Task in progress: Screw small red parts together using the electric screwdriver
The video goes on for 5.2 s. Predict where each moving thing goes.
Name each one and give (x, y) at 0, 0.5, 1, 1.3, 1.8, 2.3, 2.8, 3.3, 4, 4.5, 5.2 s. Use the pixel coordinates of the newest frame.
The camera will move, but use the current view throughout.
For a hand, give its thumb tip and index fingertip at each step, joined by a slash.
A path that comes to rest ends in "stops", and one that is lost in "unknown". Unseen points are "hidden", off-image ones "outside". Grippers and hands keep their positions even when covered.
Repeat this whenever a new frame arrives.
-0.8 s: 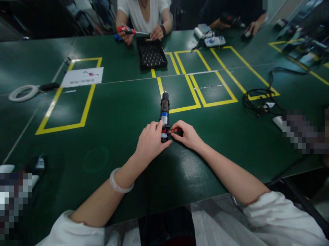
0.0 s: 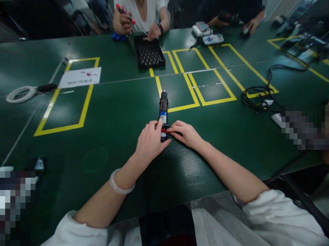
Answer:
black and blue electric screwdriver: (163, 115) (163, 114) (158, 113) (131, 112) (68, 111) (65, 112) stops
small red and orange part: (168, 131) (166, 131) (152, 132) (124, 131) (67, 127) (115, 132) (168, 137) (169, 132) stops
left hand: (168, 139)/(162, 120) (169, 136)/(162, 119) (156, 132)/(150, 116) (131, 130)/(121, 117) (79, 123)/(64, 122) unknown
right hand: (171, 133)/(167, 133) (170, 135)/(165, 134) (171, 134)/(164, 124) (172, 134)/(165, 127) (171, 134)/(166, 131) (171, 133)/(167, 133) (168, 140)/(167, 135) (168, 137)/(169, 132) (168, 136)/(169, 131) stops

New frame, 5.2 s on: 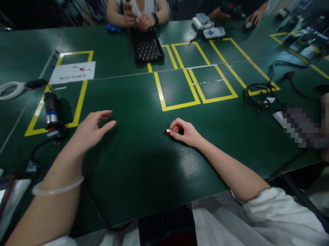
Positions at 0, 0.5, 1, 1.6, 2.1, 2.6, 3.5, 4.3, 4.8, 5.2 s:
black and blue electric screwdriver: (52, 112) hidden hidden (154, 111) (164, 111) (162, 110) (96, 112) (53, 112) stops
small red and orange part: (169, 131) (168, 131) (168, 132) (172, 127) (171, 128) (166, 127) (97, 129) (61, 128) (147, 125) (166, 137)
right hand: (170, 134)/(171, 131) (170, 134)/(172, 131) (170, 135)/(171, 132) (173, 130)/(174, 127) (173, 130)/(171, 128) (176, 130)/(167, 129) (175, 131)/(168, 131) (174, 131)/(168, 132) (172, 133)/(167, 132) (167, 140)/(165, 135)

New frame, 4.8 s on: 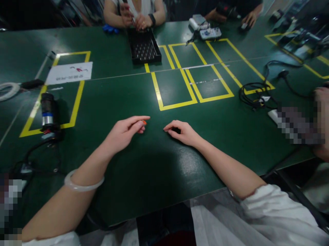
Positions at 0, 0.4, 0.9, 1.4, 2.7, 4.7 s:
black and blue electric screwdriver: (48, 113) (48, 113) (48, 113) (48, 113) (48, 113) (83, 114)
small red and orange part: (143, 124) (163, 136) (163, 132) stops
left hand: (143, 123)/(146, 117) (161, 132)/(164, 122) (159, 129)/(161, 133) (163, 137)/(161, 134) (163, 139)/(159, 134) (102, 134)/(90, 122)
right hand: (169, 132)/(164, 131) (164, 139)/(162, 134) (165, 136)/(162, 131) stops

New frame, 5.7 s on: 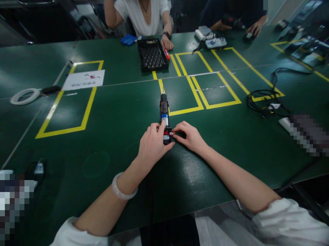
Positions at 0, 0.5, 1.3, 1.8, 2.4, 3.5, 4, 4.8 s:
black and blue electric screwdriver: (164, 116) (164, 116) (134, 116) (71, 117) (66, 115) stops
small red and orange part: (172, 133) (169, 133) (131, 136) (72, 134) (66, 129) (171, 139) stops
left hand: (171, 143)/(165, 122) (174, 139)/(165, 121) (138, 135)/(130, 120) (82, 128)/(69, 124) (79, 128)/(69, 129) (169, 138)/(169, 142) (172, 143)/(169, 140) (171, 144)/(167, 139)
right hand: (175, 136)/(173, 134) (177, 135)/(171, 136) (177, 137)/(170, 135) (176, 137)/(170, 137) (175, 137)/(170, 137) (170, 144)/(171, 140) stops

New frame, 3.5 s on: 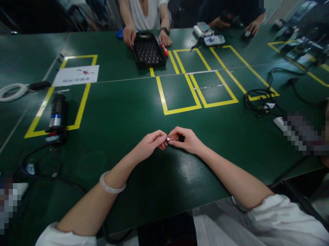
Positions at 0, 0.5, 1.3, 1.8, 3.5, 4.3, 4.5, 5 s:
black and blue electric screwdriver: (57, 114) (57, 114) (57, 114) (57, 114) hidden (169, 117) stops
small red and orange part: (169, 139) (169, 138) (168, 139) (168, 139) (168, 138) (172, 132) stops
left hand: (168, 137)/(167, 141) (170, 142)/(167, 139) stops
right hand: (168, 143)/(169, 139) (169, 139)/(170, 139) (170, 142)/(169, 138) (171, 142)/(169, 139) (171, 141)/(170, 137) (175, 134)/(174, 132) (175, 135)/(173, 133) (174, 135)/(170, 135)

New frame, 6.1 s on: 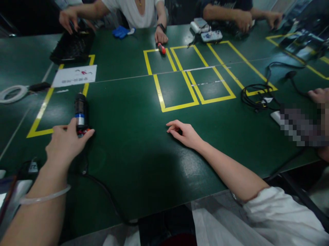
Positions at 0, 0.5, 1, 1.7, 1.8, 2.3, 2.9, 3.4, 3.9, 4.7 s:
black and blue electric screwdriver: (80, 114) (57, 113) stops
small red and orange part: (85, 131) (65, 128) (101, 116) (166, 133) stops
left hand: (94, 128)/(79, 121) (75, 127)/(56, 123) (106, 119)/(104, 115) (162, 131)/(165, 131) (161, 131)/(164, 134) (165, 136)/(164, 135) (166, 138)/(163, 135) (165, 135)/(164, 135) (164, 134)/(164, 135) (155, 131)/(156, 126)
right hand: (172, 132)/(167, 127) (172, 132)/(166, 128) (171, 133)/(166, 128) (165, 138)/(165, 134) (166, 137)/(166, 133) (166, 136)/(166, 131) (167, 138)/(167, 134) (166, 139)/(166, 135) (166, 137)/(167, 135) (168, 136)/(167, 133)

